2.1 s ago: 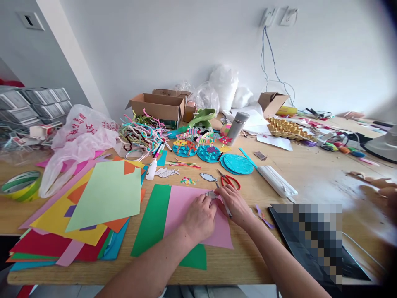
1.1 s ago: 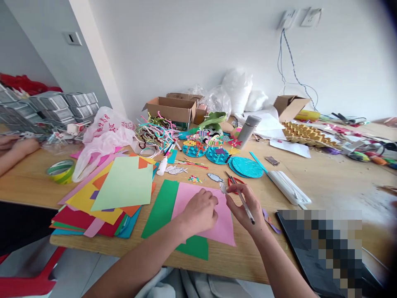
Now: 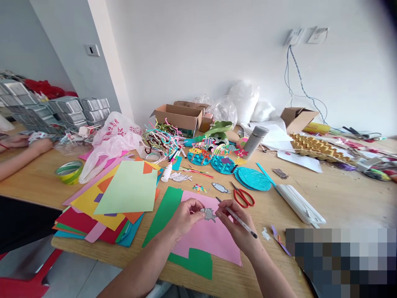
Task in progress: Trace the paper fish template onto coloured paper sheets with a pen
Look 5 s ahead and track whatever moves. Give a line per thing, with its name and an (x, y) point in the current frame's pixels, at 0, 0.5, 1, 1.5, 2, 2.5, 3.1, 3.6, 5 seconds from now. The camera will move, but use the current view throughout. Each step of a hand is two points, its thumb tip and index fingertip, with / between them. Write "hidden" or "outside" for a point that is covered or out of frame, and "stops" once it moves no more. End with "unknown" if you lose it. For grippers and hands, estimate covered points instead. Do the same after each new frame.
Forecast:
grey pen: (237, 218) (234, 212) (228, 196) (217, 197) (203, 190) (197, 188) (246, 204) outside (234, 178)
small grey-white paper fish template: (209, 214) (206, 211) (204, 212) (204, 214) (208, 228) (208, 235) (206, 230) (201, 213) (219, 187)
left hand: (206, 215)/(204, 214) (203, 209)/(201, 209) (204, 212)/(200, 212) (205, 213)/(200, 213) (206, 227)/(202, 223) (205, 234)/(202, 229) (206, 230)/(202, 225) (198, 211)/(195, 211) (202, 208)/(198, 206)
right hand: (216, 211)/(219, 209) (214, 206)/(217, 206) (219, 190)/(215, 189) (216, 195)/(209, 193) (199, 188)/(192, 187) (196, 188)/(189, 187) (225, 199)/(225, 196) outside (225, 185)/(227, 182)

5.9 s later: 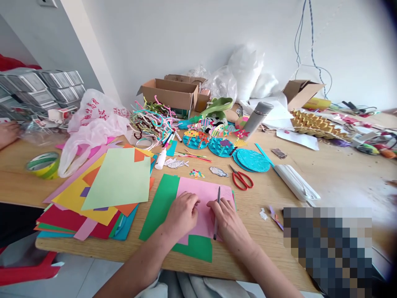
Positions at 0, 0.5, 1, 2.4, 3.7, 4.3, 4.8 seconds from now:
grey pen: (217, 213) (236, 229) (236, 229) (237, 228) (236, 230) (241, 231) (225, 225)
light green paper sheet: (120, 178) (120, 178) (120, 178) (121, 176) (81, 153) (140, 167) (142, 174)
left hand: (191, 208)/(201, 207) (191, 209)/(200, 208) (193, 210)/(202, 208) (123, 204)/(137, 190) (28, 169)/(16, 167) (90, 175)/(77, 165) (94, 178)/(80, 168)
right hand: (215, 213)/(207, 211) (226, 224)/(222, 218) (225, 225)/(222, 219) (224, 227)/(222, 219) (224, 227)/(221, 214) (227, 226)/(225, 218) (218, 223)/(211, 215)

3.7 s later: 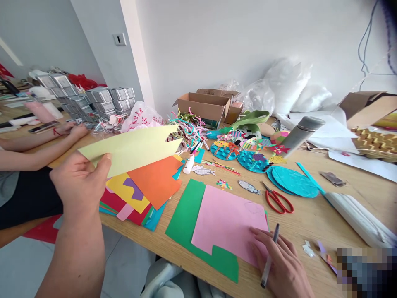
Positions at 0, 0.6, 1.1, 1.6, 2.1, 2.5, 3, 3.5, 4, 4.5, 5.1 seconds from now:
grey pen: (270, 255) (277, 258) (257, 245) (290, 263) (285, 244) (286, 244) (316, 247) (322, 255) (307, 269) (301, 289) (292, 269)
light green paper sheet: (133, 149) (179, 166) (179, 174) (185, 176) (204, 196) (210, 202) (216, 219) (220, 223) (229, 219) (231, 228) (229, 220)
left hand: (109, 154)/(102, 152) (148, 164)/(141, 156) (148, 168)/(140, 158) (156, 169)/(150, 162) (177, 177)/(174, 168) (183, 180)/(183, 171) (188, 197)/(183, 197) (186, 191)/(189, 186) (206, 194)/(200, 177) (205, 200)/(199, 185) (201, 198)/(194, 181)
right hand: (254, 248)/(251, 232) (258, 247)/(257, 237) (248, 241)/(240, 229) (265, 242)/(266, 243) (253, 224)/(257, 227) (258, 225)/(259, 231) (288, 226)/(284, 230) (290, 234)/(285, 232) (280, 251)/(284, 235) (279, 275)/(275, 257) (274, 257)/(269, 246)

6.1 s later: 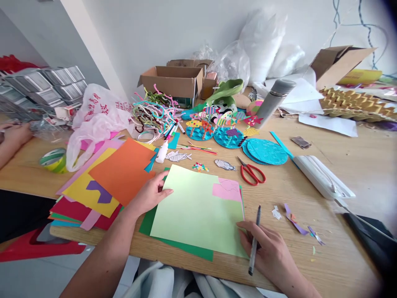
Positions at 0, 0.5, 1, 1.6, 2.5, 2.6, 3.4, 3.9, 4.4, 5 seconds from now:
grey pen: (255, 240) (252, 239) (253, 239) (258, 240) (205, 164) (194, 156) (181, 146) (207, 147) (244, 204) (263, 230)
white paper fish template: (176, 156) (176, 156) (176, 156) (176, 156) (176, 156) (176, 156) (175, 153) (191, 151) (223, 208) (226, 208)
left hand: (173, 189)/(171, 172) (168, 182)/(166, 166) (199, 228)/(202, 221) (198, 227)/(199, 222) (198, 213)/(204, 217) (198, 213)/(205, 217) (196, 212)/(204, 216) (197, 212)/(204, 216) (199, 215)/(202, 219) (209, 225)/(222, 213)
right hand: (243, 233)/(238, 229) (241, 233)/(238, 232) (242, 233)/(237, 232) (243, 233)/(239, 227) (195, 167)/(193, 164) (185, 159)/(183, 156) (183, 151)/(174, 147) (199, 153)/(198, 149) (236, 208)/(231, 206) (250, 226)/(241, 216)

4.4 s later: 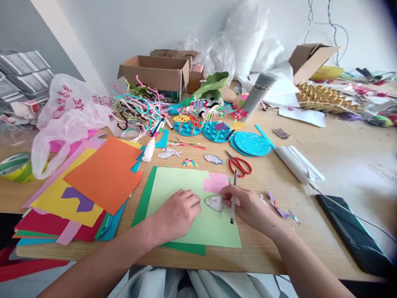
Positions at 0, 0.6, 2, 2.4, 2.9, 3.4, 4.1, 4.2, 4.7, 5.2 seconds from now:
grey pen: (234, 197) (252, 221) (247, 221) (247, 220) (260, 219) (249, 220) (249, 219) (257, 217) (238, 185) (227, 184)
left hand: (191, 212)/(194, 216) (201, 221)/(213, 207) (206, 218)/(216, 205) (207, 221)/(218, 207) (206, 221)/(219, 207) (207, 221)/(218, 207) (215, 224)/(221, 207) (217, 226)/(220, 207) stops
right hand: (227, 201)/(222, 200) (240, 217)/(231, 209) (239, 216)/(230, 208) (239, 216)/(231, 209) (247, 213)/(243, 209) (241, 216)/(234, 210) (240, 214)/(234, 209) (243, 212)/(237, 205) (225, 181)/(220, 192) (214, 183)/(218, 192)

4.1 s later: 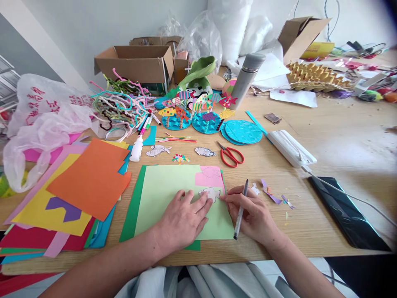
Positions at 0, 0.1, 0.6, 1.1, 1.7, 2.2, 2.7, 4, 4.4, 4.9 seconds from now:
grey pen: (241, 209) (247, 207) (226, 177) (216, 177) (216, 178) (219, 176) (222, 174) (226, 173) (229, 176) (232, 175)
left hand: (208, 218)/(213, 200) (209, 220)/(212, 201) (210, 221)/(211, 201) (209, 221)/(212, 199) (210, 221)/(211, 199) (211, 220)/(212, 200) (214, 220)/(213, 200) (215, 219)/(214, 202) (219, 217)/(214, 203) (217, 215)/(215, 201)
right hand: (232, 206)/(225, 201) (235, 204)/(228, 197) (212, 175)/(209, 186) (203, 177)/(208, 185) (203, 178)/(208, 186) (206, 176)/(212, 184) (209, 173)/(215, 182) (209, 178)/(218, 182) (213, 179)/(219, 183) (215, 178)/(222, 183)

